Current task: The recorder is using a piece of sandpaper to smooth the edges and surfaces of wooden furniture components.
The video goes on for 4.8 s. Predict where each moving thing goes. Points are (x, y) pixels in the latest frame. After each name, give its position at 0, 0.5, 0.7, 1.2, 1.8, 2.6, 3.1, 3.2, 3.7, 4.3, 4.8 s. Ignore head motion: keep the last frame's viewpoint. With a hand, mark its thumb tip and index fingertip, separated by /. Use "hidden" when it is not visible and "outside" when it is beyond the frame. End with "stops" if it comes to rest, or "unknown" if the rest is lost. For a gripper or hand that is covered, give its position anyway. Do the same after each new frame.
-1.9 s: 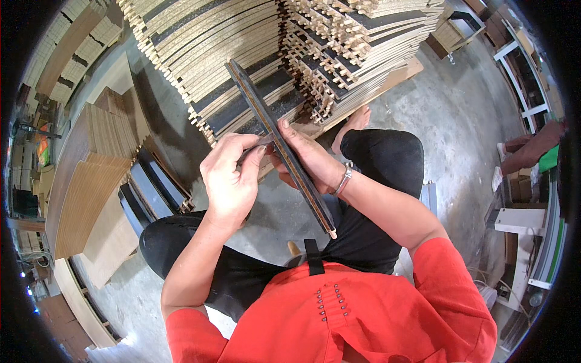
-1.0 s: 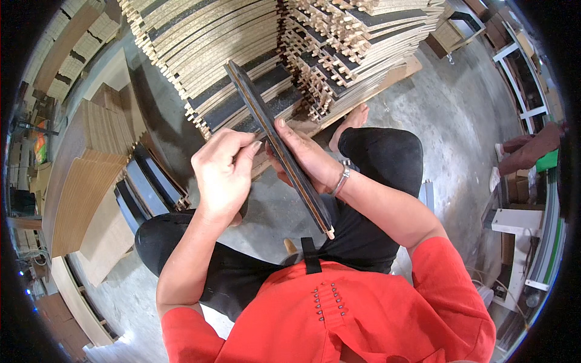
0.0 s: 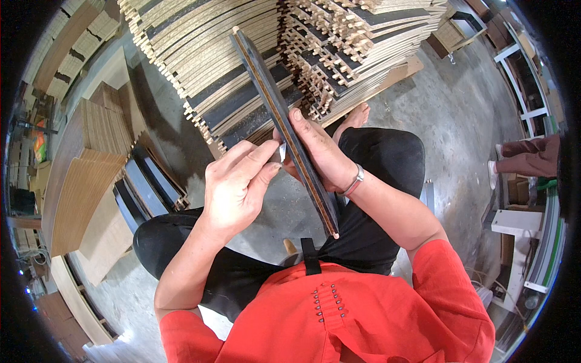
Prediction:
dark laminated wooden slats with dowels: (287, 134) (287, 136) (286, 137) (287, 138) (287, 137) (285, 137) (281, 140) (281, 141) (280, 138) (469, 144) (385, 212)
small folded piece of sandpaper: (280, 153) (283, 154) (281, 152) (280, 152) (279, 152) (271, 151) (269, 153) (269, 153) (266, 148) (200, 137) (241, 139)
left hand: (274, 166)/(274, 144) (278, 167)/(277, 144) (276, 165)/(275, 143) (275, 168)/(275, 144) (272, 166)/(271, 146) (265, 157)/(271, 148) (260, 156)/(267, 161) (262, 157)/(268, 162) (266, 153)/(267, 157) (206, 138)/(213, 139) (245, 140)/(249, 146)
right hand: (297, 104)/(276, 138) (296, 107)/(275, 141) (296, 108)/(274, 141) (295, 108)/(272, 144) (296, 108)/(274, 141) (295, 109)/(273, 145) (291, 113)/(277, 153) (291, 114)/(279, 154) (283, 118)/(269, 146) (457, 149)/(467, 134) (386, 213)/(392, 210)

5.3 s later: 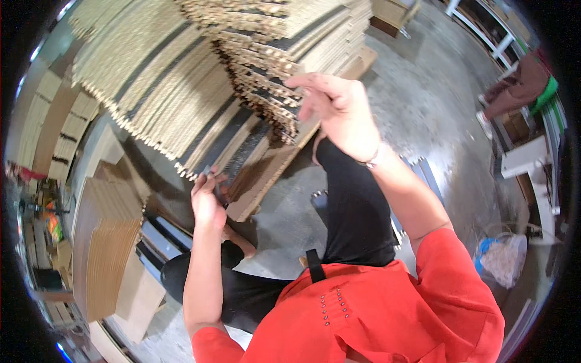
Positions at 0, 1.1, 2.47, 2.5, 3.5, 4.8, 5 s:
small folded piece of sandpaper: (209, 177) hidden (201, 136) (197, 139) (188, 147) (155, 151) (165, 155)
left hand: (211, 174)/(217, 168) (179, 136)/(199, 121) (196, 139)/(204, 134) (191, 139)/(198, 135) (194, 149)/(190, 150) (156, 152)/(162, 152) (166, 155)/(172, 156)
right hand: (311, 100)/(293, 80) (249, 103)/(251, 106) (209, 148)/(206, 150) (208, 149)/(207, 151) (192, 176)/(191, 150) (227, 157)/(204, 163) (229, 150)/(206, 178)

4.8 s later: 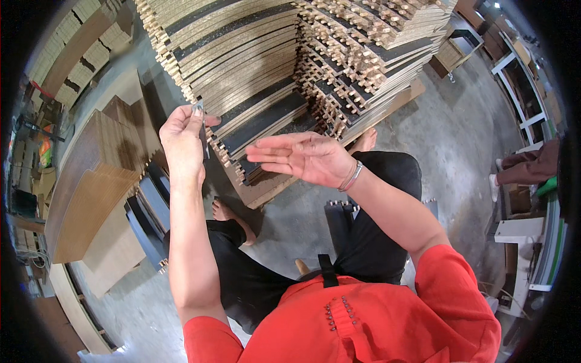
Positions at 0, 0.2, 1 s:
small folded piece of sandpaper: (198, 107) (209, 116) (219, 119)
left hand: (198, 109)/(206, 111) (210, 117)/(217, 119) (218, 121)/(223, 121)
right hand: (297, 146)/(260, 142) (308, 140)/(262, 161) (360, 114)/(351, 107)

